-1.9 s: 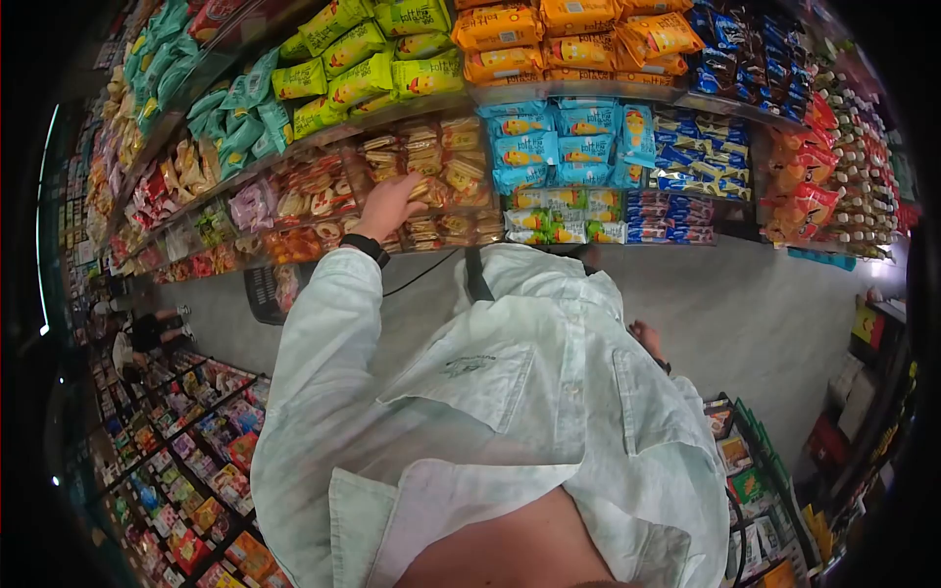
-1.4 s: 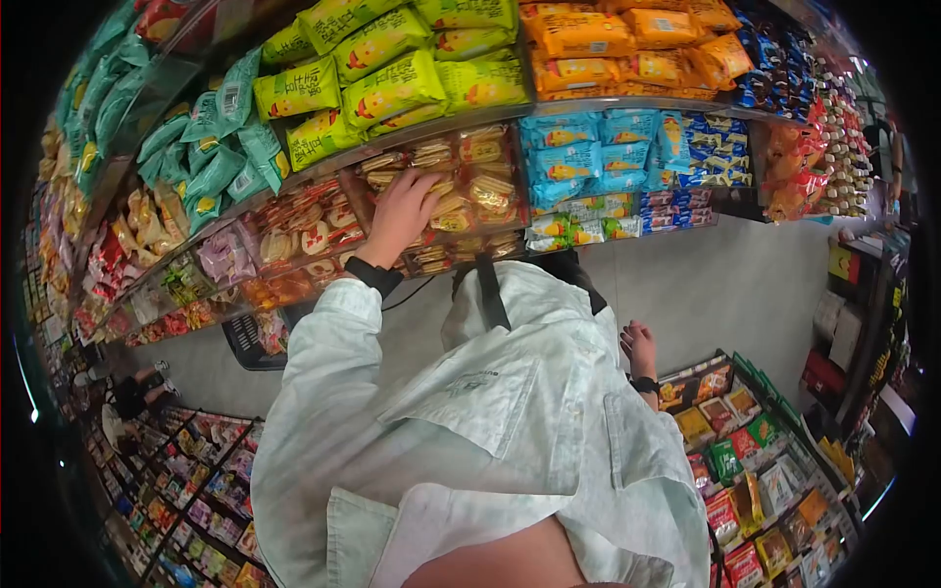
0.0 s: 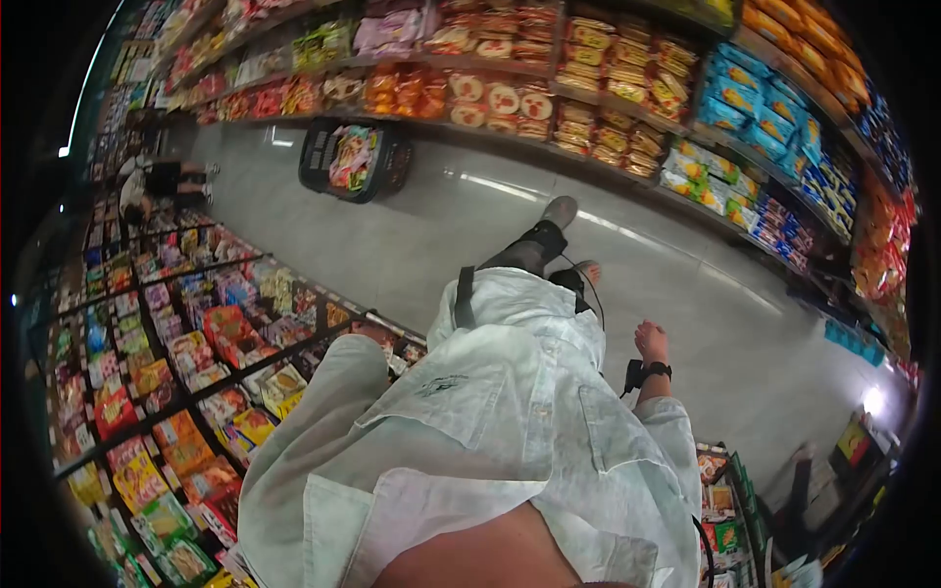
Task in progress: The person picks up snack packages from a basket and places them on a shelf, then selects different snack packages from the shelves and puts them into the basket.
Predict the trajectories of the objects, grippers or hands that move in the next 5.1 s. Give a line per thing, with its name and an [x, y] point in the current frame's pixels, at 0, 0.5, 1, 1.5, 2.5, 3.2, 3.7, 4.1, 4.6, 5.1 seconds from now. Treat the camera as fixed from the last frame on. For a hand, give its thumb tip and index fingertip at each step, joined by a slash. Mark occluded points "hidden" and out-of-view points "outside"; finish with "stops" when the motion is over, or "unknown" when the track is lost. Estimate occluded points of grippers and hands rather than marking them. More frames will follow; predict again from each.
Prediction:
pink-purple snack packet: hidden hidden hidden hidden hidden hidden hidden hidden [348, 163] [327, 147]
pink-purple snack packet: hidden hidden hidden hidden hidden [322, 152] [322, 152] [324, 150] [337, 166] [307, 152]
left hand: [382, 332]/[381, 333] [402, 314]/[405, 308] [341, 337]/[344, 340] [371, 346]/[377, 347] [294, 228]/[298, 232] [310, 210]/[308, 212] [312, 211]/[310, 213] [312, 210]/[309, 212] [313, 213]/[311, 214] [306, 199]/[304, 202]
right hand: [644, 321]/[642, 322] [576, 295]/[577, 292] [476, 272]/[484, 271] [387, 195]/[393, 198] [365, 153]/[367, 156] [356, 167]/[351, 147] [352, 159]/[351, 148] [337, 161]/[340, 151] [348, 174]/[352, 154] [320, 163]/[331, 149]

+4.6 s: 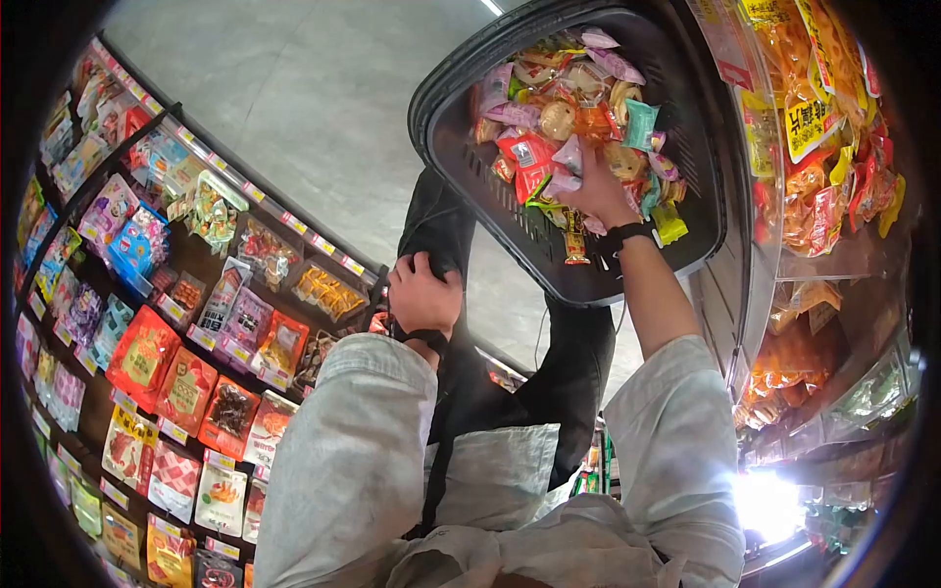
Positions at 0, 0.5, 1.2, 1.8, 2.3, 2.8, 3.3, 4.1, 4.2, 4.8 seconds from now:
pink-purple snack packet: [568, 156] [668, 295] outside outside [711, 571] [798, 500] [821, 458] [834, 459] [834, 459] hidden
pink-purple snack packet: [563, 181] [650, 325] outside outside outside [721, 580] [770, 554] [793, 536] [795, 545] [850, 510]
pink-purple snack packet: hidden hidden hidden hidden hidden hidden hidden [795, 496] [801, 503] [784, 523]
left hand: [444, 272]/[425, 256] [440, 240]/[418, 223] [469, 462]/[478, 423] outside [694, 573]/[706, 577] [781, 507]/[788, 507] [821, 466]/[824, 465] [812, 477]/[818, 465] [798, 507]/[810, 487] [848, 467]/[871, 439]
right hand: [559, 195]/[584, 134] [628, 333]/[665, 300] outside outside/[568, 577] [626, 584]/[648, 563] [708, 558]/[724, 538] [762, 538]/[777, 516] [799, 504]/[799, 484] [803, 512]/[804, 491] [788, 527]/[788, 513]

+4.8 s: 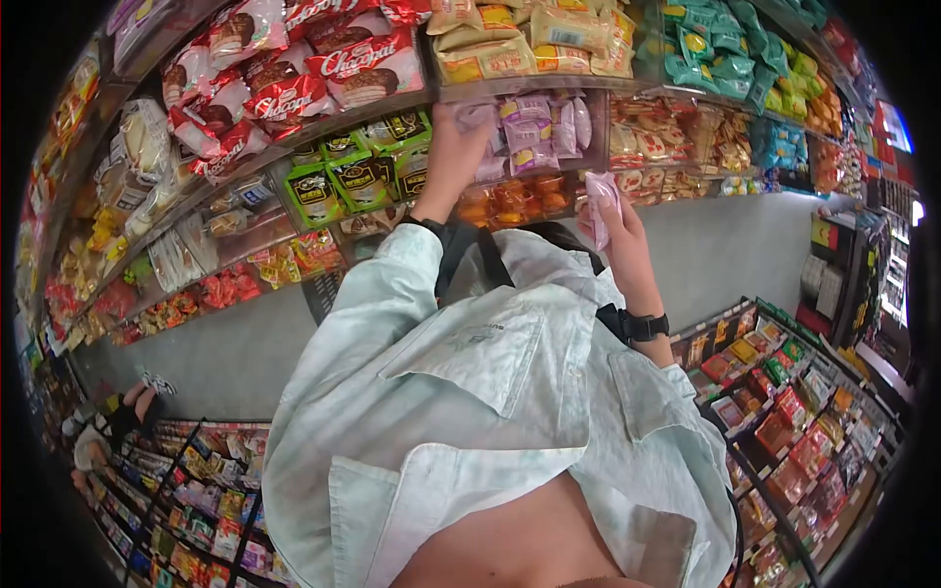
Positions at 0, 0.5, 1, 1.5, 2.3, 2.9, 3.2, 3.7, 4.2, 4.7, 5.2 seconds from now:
pink-purple snack packet: [475, 116] [508, 125] [611, 174] hidden hidden hidden hidden hidden hidden hidden hidden
pink-purple snack packet: [603, 203] [627, 240] [670, 289] [587, 140] [573, 93] hidden hidden hidden hidden hidden hidden
left hand: [487, 123]/[453, 97] [505, 129]/[460, 95] [664, 284]/[657, 274] [597, 152]/[581, 134] [590, 88]/[568, 76] [616, 152]/[608, 138] [691, 210]/[687, 204] [727, 160]/[734, 156] [704, 269]/[703, 258] [642, 393]/[639, 393] [587, 416]/[585, 417]
right hand: [604, 196]/[591, 196] [630, 241]/[618, 228] [667, 310]/[671, 281] [691, 293]/[692, 274] [681, 298]/[679, 288] [733, 304]/[731, 293] [712, 312]/[708, 307] [682, 359]/[680, 361] [743, 290]/[741, 290] [715, 281]/[711, 279] [665, 309]/[663, 307]

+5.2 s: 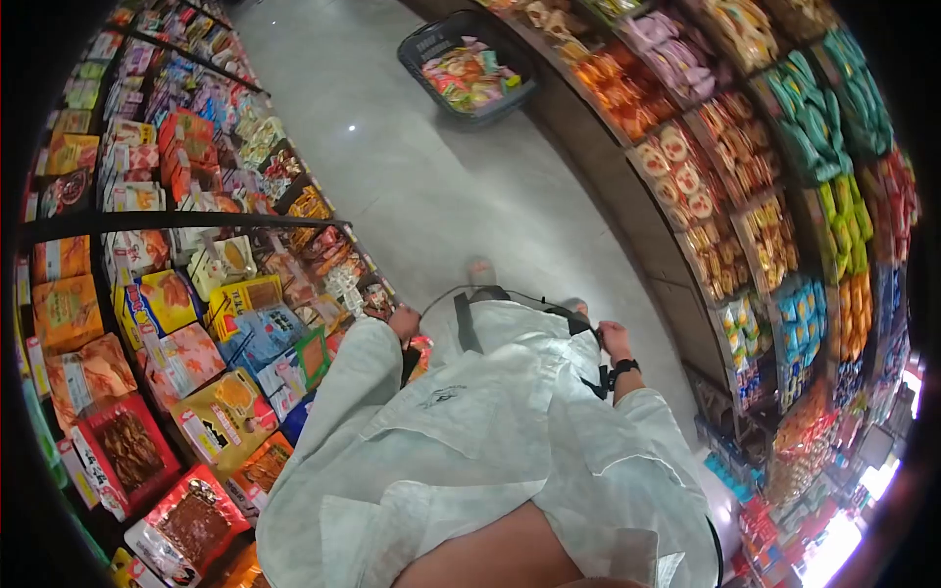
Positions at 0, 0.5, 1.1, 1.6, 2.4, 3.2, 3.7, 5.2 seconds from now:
yellow-label biscuit packet: hidden hidden hidden hidden hidden hidden [437, 40] [395, 55]
left hand: [419, 320]/[415, 320] [400, 287]/[398, 284] [363, 139]/[364, 150] [381, 87]/[366, 93] [379, 91]/[369, 87] [381, 87]/[371, 83] [384, 88]/[373, 85] [382, 74]/[428, 60]
right hand: [600, 322]/[597, 324] [583, 239]/[582, 241] [487, 53]/[488, 58] [484, 84]/[487, 90] [431, 76]/[429, 62] [431, 75]/[427, 72] [437, 60]/[446, 44] [380, 73]/[438, 81]

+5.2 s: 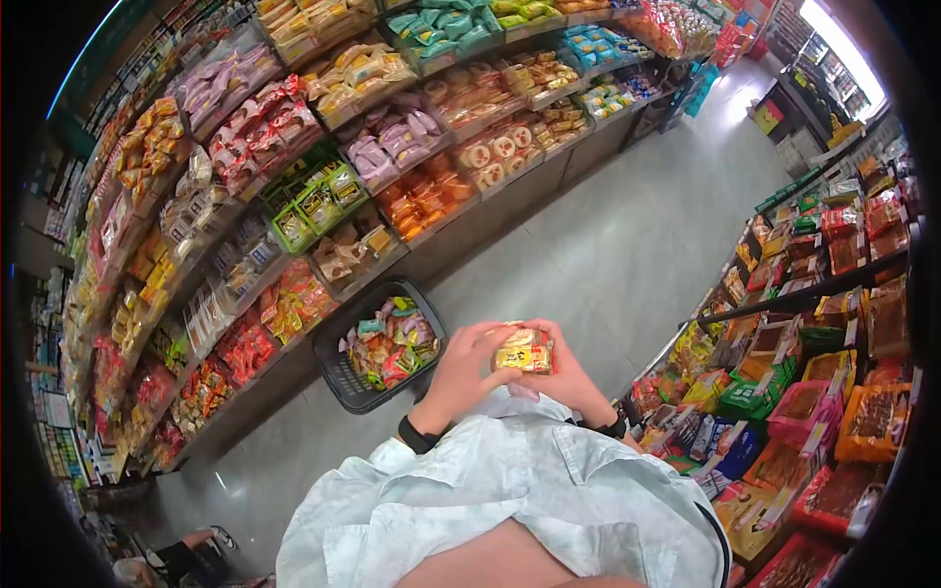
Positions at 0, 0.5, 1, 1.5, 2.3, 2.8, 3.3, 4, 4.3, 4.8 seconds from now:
yellow-label biscuit packet: [523, 350] [585, 251] [602, 136] [557, 83] [518, 73] [534, 91] stops
red-trimmed clear biscuit packet: hidden hidden [621, 155] [618, 91] [641, 58] [628, 51] [609, 60] [499, 89] [498, 95] [505, 100]
pink-purple snack packet: hidden hidden hidden [610, 88] [632, 56] [640, 57] [647, 58] [599, 65] [599, 66] [595, 59]
pink-purple snack packet: [522, 390] [574, 295] [606, 172] [633, 101] [650, 63] [647, 54] [659, 56] [618, 62] [617, 63] [606, 56]
left hand: [515, 374]/[509, 330] [579, 258]/[587, 235] [585, 104]/[601, 117] [556, 83]/[548, 79] [535, 91]/[529, 82] [633, 47]/[623, 43] [615, 57]/[603, 57] [507, 89]/[503, 83] [505, 92]/[499, 89] [590, 54]/[585, 59]
right hand: [514, 375]/[526, 323] [573, 277]/[578, 242] [605, 164]/[609, 152] [635, 97]/[626, 90] [650, 57]/[647, 57] [648, 52]/[626, 46] [661, 54]/[641, 53] [620, 57]/[606, 60] [618, 58]/[608, 63] [608, 51]/[590, 56]

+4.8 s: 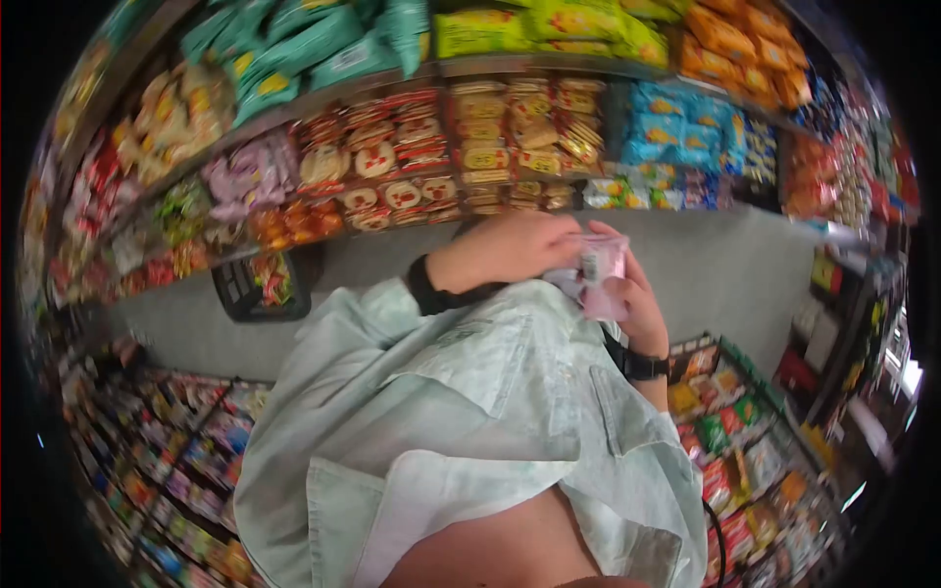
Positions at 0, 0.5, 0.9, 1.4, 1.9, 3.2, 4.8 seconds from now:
pink-purple snack packet: [576, 262] [585, 336] [547, 401] [413, 429] [313, 424] [205, 209] hidden
pink-purple snack packet: [603, 276] [619, 327] [572, 385] [454, 404] [335, 364] [244, 198] hidden
left hand: [574, 253]/[572, 231] [592, 334]/[583, 310] [553, 400]/[542, 382] [408, 427]/[400, 411] [307, 423]/[301, 414] [202, 216]/[197, 200] [329, 423]/[332, 428]
right hand: [610, 285]/[595, 227] [620, 337]/[600, 292] [577, 389]/[551, 364] [446, 406]/[441, 388] [327, 369]/[330, 351] [254, 213]/[250, 208] [445, 328]/[446, 331]

